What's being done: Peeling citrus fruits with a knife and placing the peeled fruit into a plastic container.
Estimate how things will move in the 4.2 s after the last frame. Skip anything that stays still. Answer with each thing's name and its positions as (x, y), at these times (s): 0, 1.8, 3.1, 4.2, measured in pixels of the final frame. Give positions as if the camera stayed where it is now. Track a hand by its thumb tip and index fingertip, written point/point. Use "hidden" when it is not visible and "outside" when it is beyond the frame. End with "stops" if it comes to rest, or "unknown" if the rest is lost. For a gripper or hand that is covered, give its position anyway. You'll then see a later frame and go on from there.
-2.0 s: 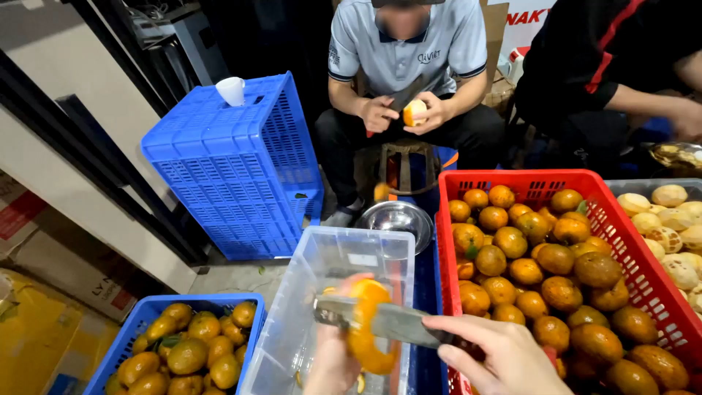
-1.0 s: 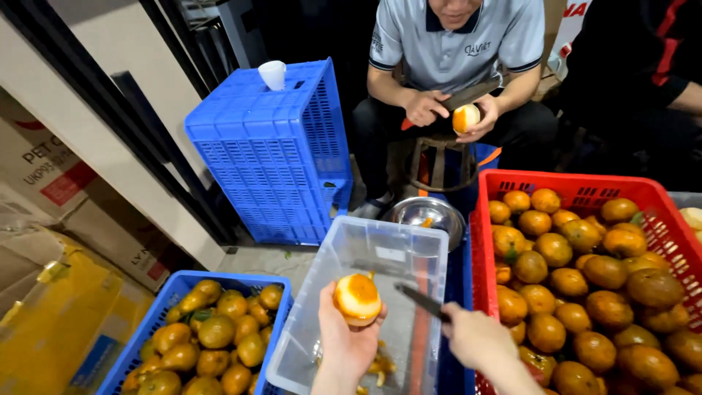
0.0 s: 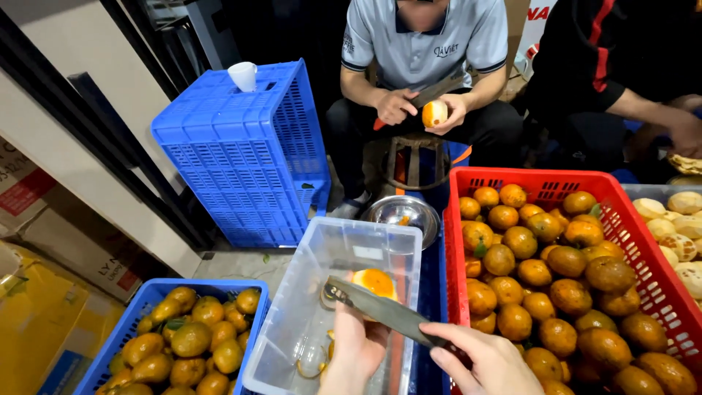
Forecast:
kitchen knife: (393, 314) hidden (396, 321) outside
partly peeled orange: (373, 290) (364, 300) (357, 291) outside
left hand: (350, 275)/(370, 280) (338, 279)/(365, 284) (339, 270)/(358, 283) (429, 385)/(437, 387)
right hand: (435, 354)/(424, 328) outside/(481, 371) (446, 350)/(430, 316) outside

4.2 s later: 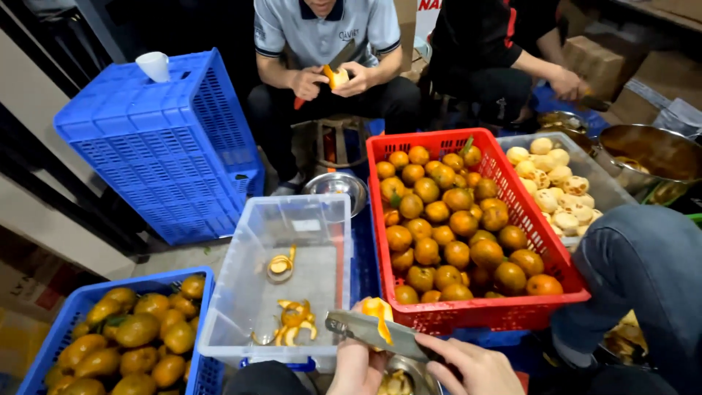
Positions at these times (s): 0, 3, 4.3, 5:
kitchen knife: (386, 335) (369, 313) (367, 350) (366, 339)
partly peeled orange: (375, 318) (332, 339) (346, 323) (342, 334)
left hand: (363, 301)/(370, 303) (356, 346)/(305, 324) (312, 314)/(354, 319) (309, 320)/(337, 307)
right hand: (429, 365)/(419, 334) (404, 350)/(402, 326) (414, 379)/(403, 350) (414, 371)/(406, 340)

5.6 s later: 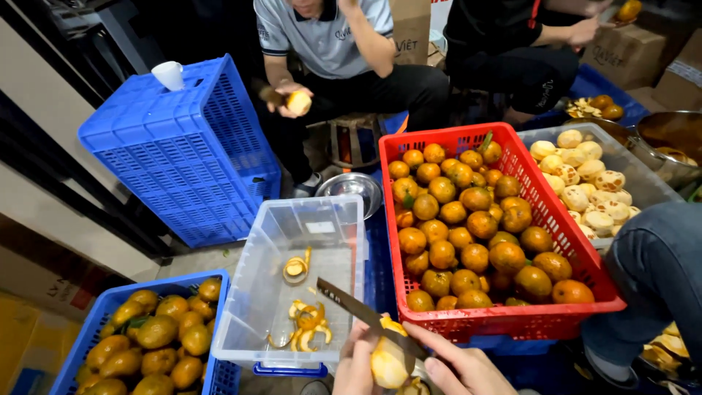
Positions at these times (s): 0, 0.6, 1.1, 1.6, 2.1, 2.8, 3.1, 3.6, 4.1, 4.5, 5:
kitchen knife: (375, 323) (379, 327) (373, 358) (373, 352) (377, 340) (378, 346) (376, 336) (402, 336) (379, 346) (376, 344) (384, 340)
partly peeled orange: (392, 358) (369, 343) (366, 330) (360, 329) (370, 342) (376, 363) (393, 375) (375, 345) (370, 326) (381, 335) (368, 336)
left hand: (375, 332)/(388, 317) (347, 320)/(369, 315) (332, 316)/(364, 315) (330, 314)/(356, 304) (342, 315)/(384, 315) (353, 321)/(396, 331) (381, 328)/(413, 338) (354, 319)/(380, 320) (345, 312)/(362, 312) (368, 318)/(371, 304) (336, 317)/(357, 303)
right hand: (427, 360)/(408, 321) (436, 367)/(414, 333) (432, 380)/(413, 354) (430, 386)/(413, 352) (431, 378)/(414, 350) (438, 377)/(417, 330) (433, 375)/(414, 338) (433, 362)/(413, 356) (435, 385)/(422, 344) (432, 378)/(420, 341) (451, 375)/(435, 343)

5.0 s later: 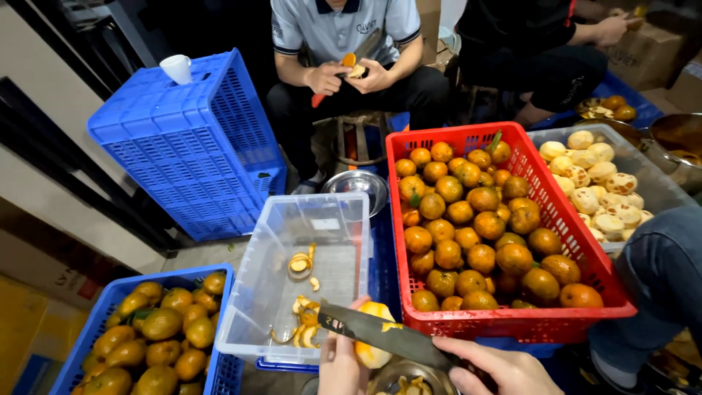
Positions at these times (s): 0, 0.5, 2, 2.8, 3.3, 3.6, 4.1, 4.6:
kitchen knife: (388, 337) (384, 344) (419, 343) (371, 337) (381, 332) (384, 331) (386, 338) (384, 332)
partly peeled orange: (373, 332) (378, 332) (369, 327) (385, 321) (369, 319) (381, 326) (369, 322) (376, 330)
left hand: (341, 312)/(362, 299) (364, 317)/(367, 301) (349, 313)/(360, 310) (366, 331)/(362, 324) (342, 314)/(353, 312) (352, 318)/(366, 314) (350, 307)/(370, 304) (355, 314)/(369, 308)
right hand: (456, 374)/(440, 342) (450, 378)/(435, 342) (442, 364)/(424, 343) (428, 385)/(422, 328) (439, 377)/(434, 324) (442, 374)/(435, 323) (446, 377)/(437, 321) (450, 372)/(434, 322)

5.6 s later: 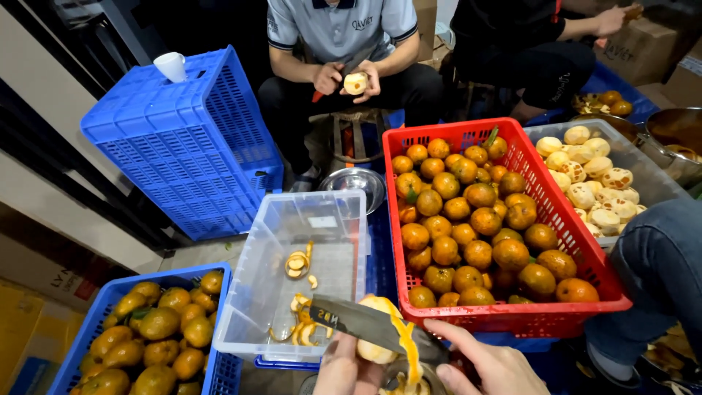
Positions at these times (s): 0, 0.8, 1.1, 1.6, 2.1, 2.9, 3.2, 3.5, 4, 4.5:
kitchen knife: (380, 328) (379, 338) (383, 341) (383, 339) (371, 336) (413, 359) (415, 390) (412, 326) (369, 342) (365, 342)
partly peeled orange: (378, 328) (379, 328) (364, 322) (368, 334) (387, 354) (360, 344) (361, 342) (357, 328) (362, 326) (381, 333)
left hand: (359, 310)/(369, 299) (360, 321)/(366, 304) (338, 307)/(356, 301) (350, 309)/(361, 300) (379, 321)/(391, 313) (327, 305)/(370, 316) (337, 309)/(366, 314) (323, 306)/(358, 308) (328, 311)/(353, 308) (355, 312)/(379, 317)
right hand: (442, 371)/(429, 321) (442, 374)/(433, 319) (449, 375)/(437, 319) (451, 375)/(433, 324) (438, 372)/(414, 323) (425, 374)/(421, 364) (431, 365)/(459, 394) (452, 358)/(438, 343) (426, 379)/(412, 342) (424, 385)/(411, 339)

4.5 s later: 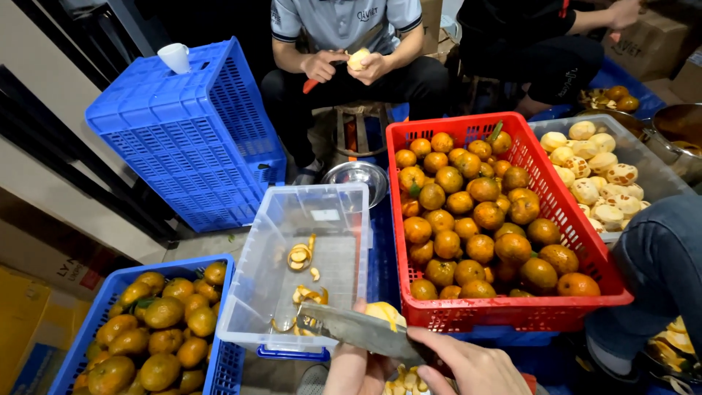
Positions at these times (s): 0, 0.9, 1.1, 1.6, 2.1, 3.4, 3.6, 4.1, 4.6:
kitchen knife: (366, 332) (369, 332) (373, 333) (371, 328) (405, 304) (368, 343) (365, 335) (383, 327) (376, 343)
partly peeled orange: (383, 324) (370, 320) (367, 320) (380, 329) (397, 360) (374, 319) (381, 320) (370, 331) (377, 320)
left hand: (357, 302)/(381, 307) (356, 297)/(363, 291) (339, 297)/(357, 290) (367, 308)/(371, 296) (385, 333)/(400, 323) (348, 306)/(369, 307) (357, 305)/(374, 303) (347, 311)/(369, 305) (351, 305)/(368, 303)
right hand: (424, 374)/(412, 330) (433, 375)/(418, 321) (436, 376)/(420, 325) (428, 371)/(415, 319) (458, 349)/(436, 321) outside/(411, 348) (415, 383)/(412, 341) (431, 384)/(426, 339) (432, 392)/(424, 348)

